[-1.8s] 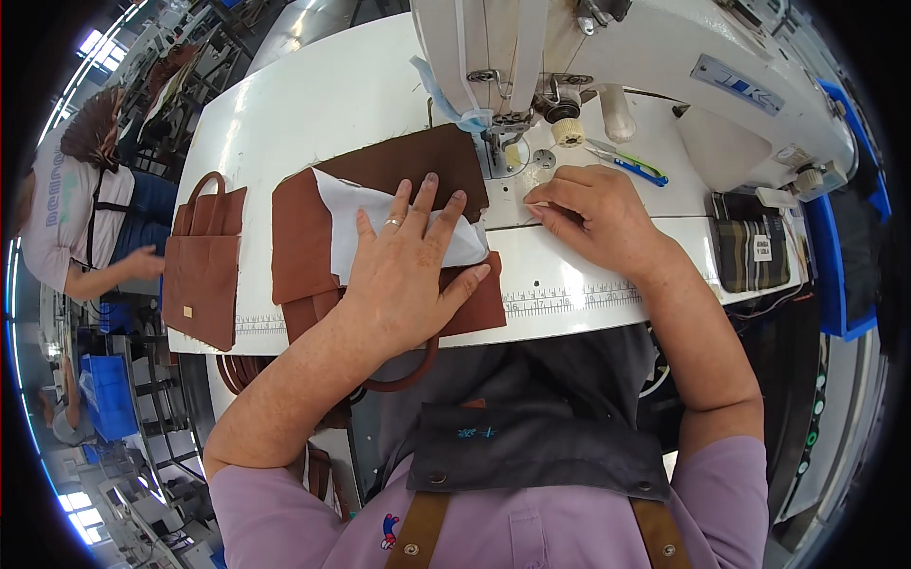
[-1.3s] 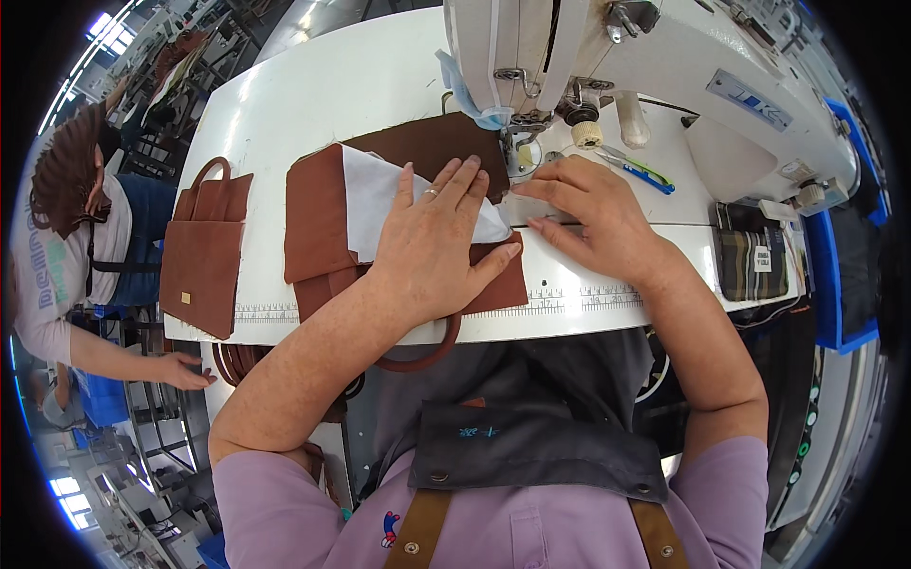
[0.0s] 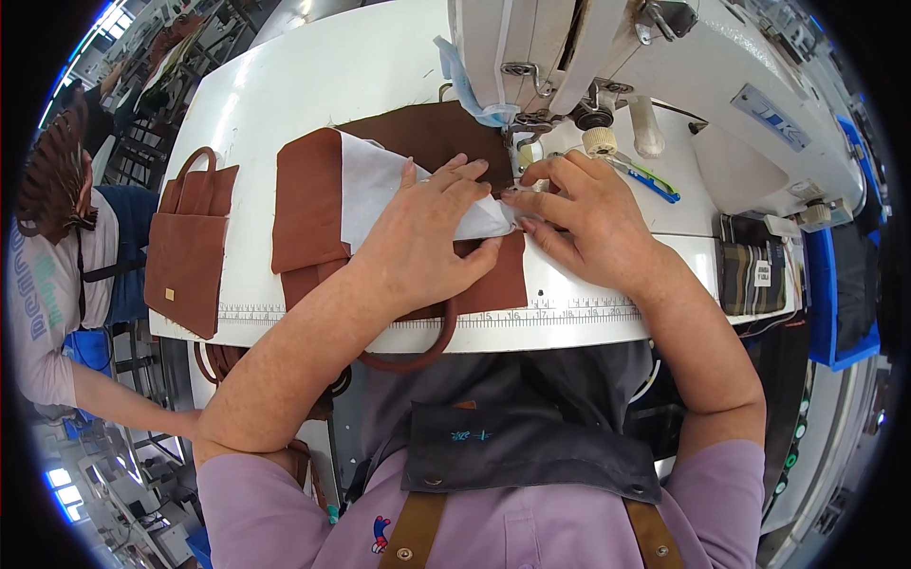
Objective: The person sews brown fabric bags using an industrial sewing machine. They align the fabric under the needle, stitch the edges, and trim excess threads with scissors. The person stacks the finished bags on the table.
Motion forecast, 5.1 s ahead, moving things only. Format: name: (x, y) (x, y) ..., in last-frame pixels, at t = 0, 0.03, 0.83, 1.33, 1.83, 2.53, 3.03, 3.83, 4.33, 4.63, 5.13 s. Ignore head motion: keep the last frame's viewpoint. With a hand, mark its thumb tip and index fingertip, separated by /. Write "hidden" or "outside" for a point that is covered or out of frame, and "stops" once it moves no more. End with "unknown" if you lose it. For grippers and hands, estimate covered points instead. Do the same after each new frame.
brown bag panel with handle and white lining: (396, 220) (396, 220) (407, 198) (408, 192) (408, 191) (408, 188) (408, 188) (409, 181) (412, 187) stops
left hand: (488, 241)/(480, 192) (489, 239)/(482, 189) (507, 213)/(489, 155) (503, 204)/(491, 147) (504, 203)/(494, 146) (499, 201)/(495, 144) (485, 193)/(490, 154) (480, 186)/(487, 152) (474, 187)/(461, 125) (477, 187)/(466, 137) (480, 181)/(477, 171)
right hand: (535, 228)/(520, 203) (535, 226)/(521, 201) (539, 202)/(527, 170) (537, 199)/(527, 167) (536, 194)/(525, 164) (540, 198)/(527, 163) (536, 194)/(526, 161) (535, 194)/(524, 158) (526, 202)/(518, 176) (520, 198)/(510, 165) (518, 197)/(510, 176)

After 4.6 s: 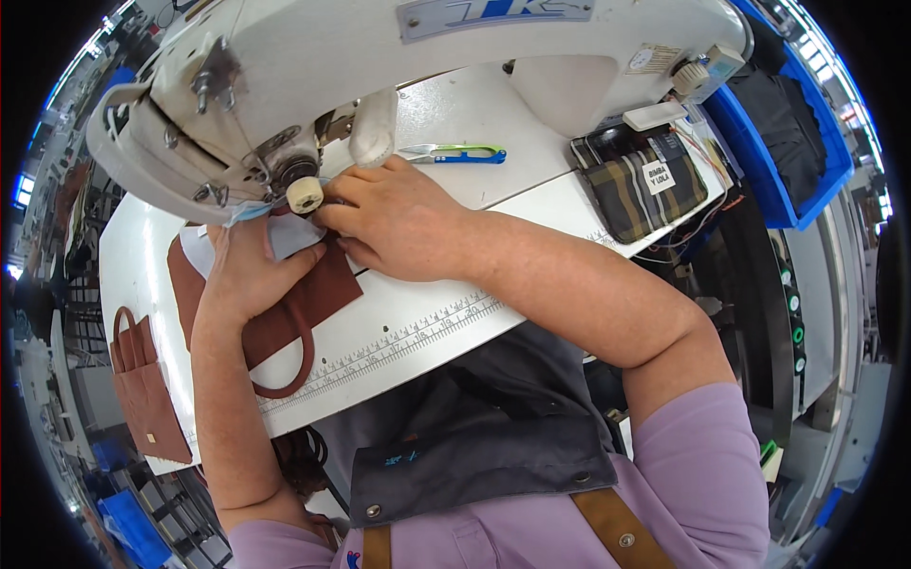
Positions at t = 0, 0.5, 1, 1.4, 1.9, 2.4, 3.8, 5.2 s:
brown bag panel with handle and white lining: (258, 282) (257, 286) (254, 275) (253, 275) (254, 275) (250, 274) (245, 255) (248, 262)
left hand: (312, 249)/(288, 208) (310, 244)/(304, 236) (318, 249)/(316, 239) (311, 236)/(314, 232) (315, 246)/(317, 241) (321, 270)/(317, 248) (314, 230)/(316, 219) (310, 234)/(315, 221)
right hand: (350, 240)/(326, 217) (346, 241)/(328, 227) (356, 240)/(337, 223) (360, 242)/(341, 213) (359, 241)/(332, 224) (364, 238)/(341, 229) (352, 160)/(361, 158) (360, 129)/(350, 163)

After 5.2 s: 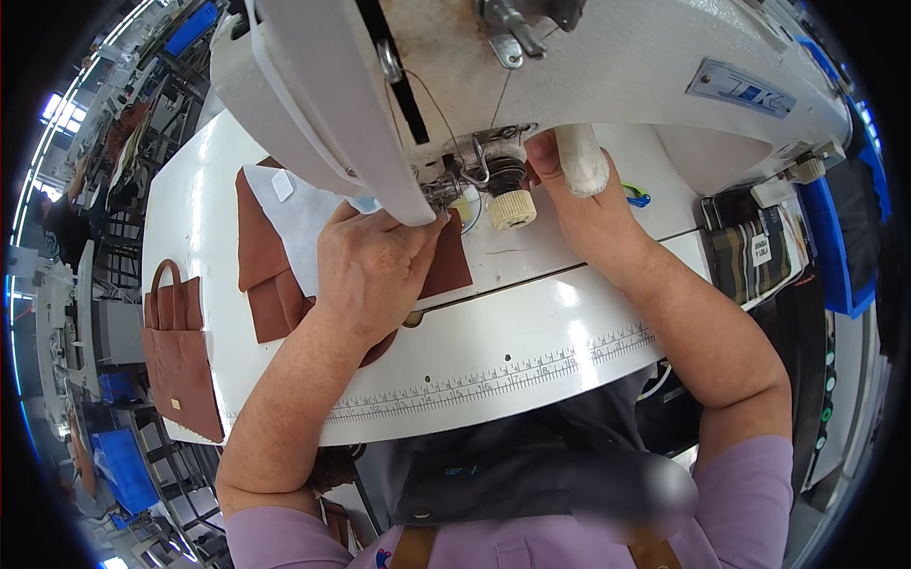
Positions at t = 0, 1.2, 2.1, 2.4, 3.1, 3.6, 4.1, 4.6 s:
brown bag panel with handle and white lining: (344, 248) (345, 241) (360, 280) (360, 346) (353, 361) (383, 355) (362, 364) (393, 411)
left hand: (425, 231)/(434, 218) (414, 227)/(421, 218) (411, 259)/(395, 240) (407, 352)/(386, 348) (298, 412)/(259, 407) (287, 364)/(283, 331) (230, 412)/(253, 380) (276, 463)/(281, 414)
right hand: (527, 136)/(498, 167) (493, 172)/(489, 210) (488, 214)/(506, 230) (492, 222)/(510, 234) (466, 419)/(467, 381) (443, 320)/(443, 281) (426, 343)/(421, 284) (502, 457)/(502, 409)

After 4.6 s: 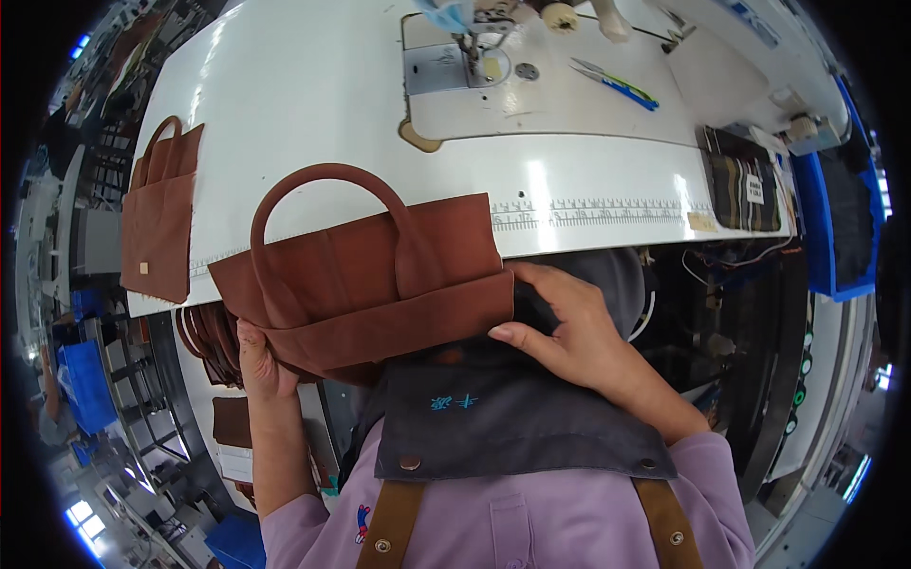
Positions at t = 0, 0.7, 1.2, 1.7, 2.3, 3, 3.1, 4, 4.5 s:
brown bag panel with handle and white lining: (373, 294) (385, 277) (446, 257) (447, 256) (433, 157) (333, 219) stops
large stack of brown bag panels with handles: (216, 346) (216, 346) (216, 346) (216, 346) (216, 346) (271, 311) (276, 307) (254, 338) (213, 433)
left hand: (239, 332)/(254, 282) (244, 314)/(253, 270) (302, 296)/(320, 272) (294, 295)/(309, 271) (168, 329)/(162, 321) (219, 335)/(249, 321) (222, 333)/(250, 319) (229, 356)/(248, 337) (230, 472)/(236, 444)
right hand: (497, 326)/(502, 270) (550, 304)/(506, 312) (591, 265)/(552, 237) (592, 245)/(555, 203) (484, 65)/(476, 51) (322, 259)/(331, 263) (325, 244)/(337, 250) (276, 286)/(277, 301) (203, 424)/(203, 387)

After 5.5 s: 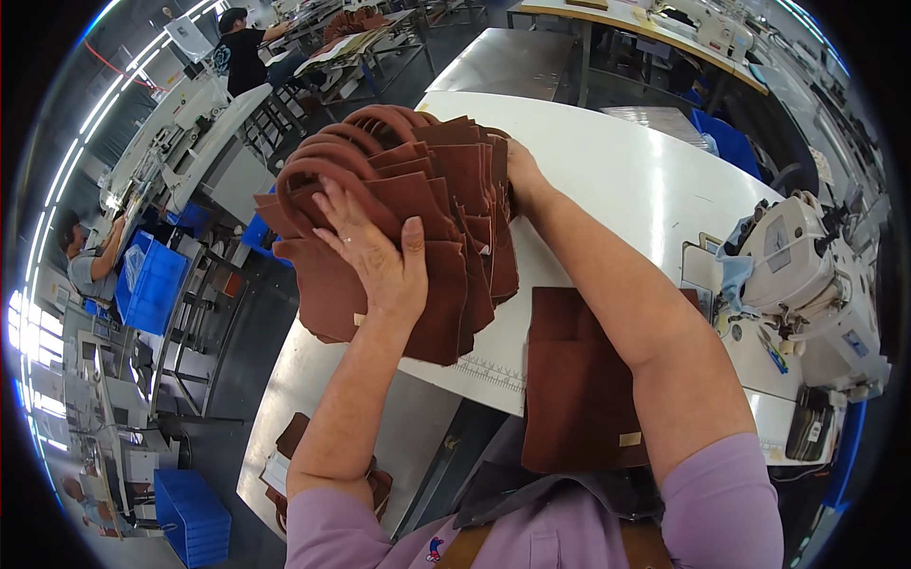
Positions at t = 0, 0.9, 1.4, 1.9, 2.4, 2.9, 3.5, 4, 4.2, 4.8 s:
large stack of brown bag panels with handles: (406, 228) (393, 209) stops
stack of brown bag panels with white lining: (292, 462) (292, 462) (292, 462) (320, 485) (318, 476) (312, 495) (324, 483) (316, 486) (304, 501) (316, 495)
left hand: (416, 221)/(337, 185) (375, 388)/(333, 355) (302, 523)/(299, 534) (314, 504)/(298, 508) (323, 495)/(301, 504) (321, 487)/(294, 495) (360, 495)/(328, 491) (347, 498)/(306, 496) (346, 500)/(302, 508) (343, 512)/(337, 499)
right hand: (474, 145)/(460, 148) (554, 137)/(536, 134) (550, 125)/(540, 129) (574, 135)/(571, 127) unknown

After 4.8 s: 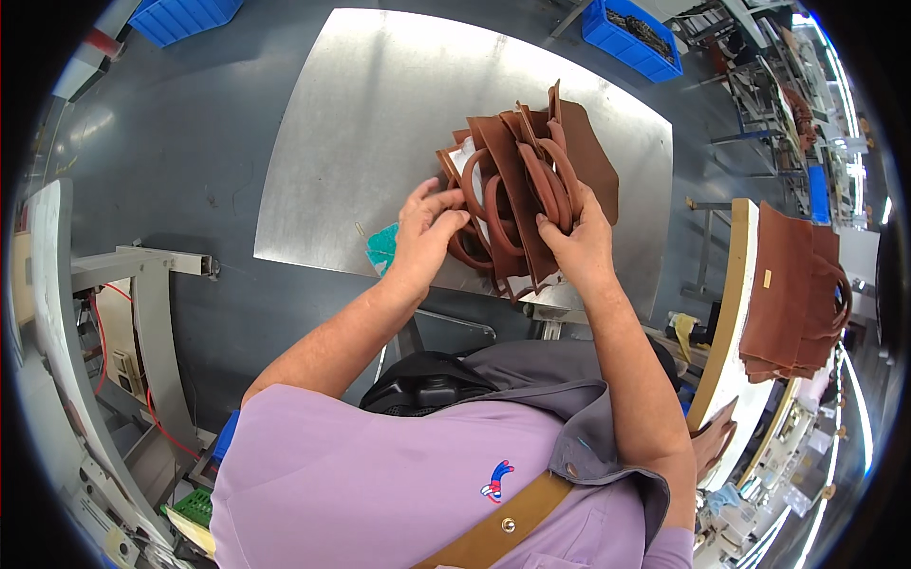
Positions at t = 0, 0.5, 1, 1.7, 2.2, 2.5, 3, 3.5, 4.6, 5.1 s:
stack of brown bag panels with white lining: (530, 192) (539, 189) (548, 195) (552, 200) (534, 202) (545, 230) (494, 179) (635, 297) stops
left hand: (459, 214)/(458, 190) (528, 222)/(531, 194) (471, 194)/(476, 185) (441, 218)/(454, 227) (415, 179)/(432, 189) (465, 180)/(442, 137) (467, 184)/(472, 138) (810, 292)/(828, 271) (830, 255)/(847, 268) (837, 277)/(833, 272)
right hand: (542, 219)/(561, 182) (528, 222)/(601, 174) (560, 201)/(619, 180) (519, 226)/(581, 190) (448, 295)/(470, 216) (455, 316)/(469, 260) (715, 448)/(732, 435) (703, 445)/(718, 443) unknown

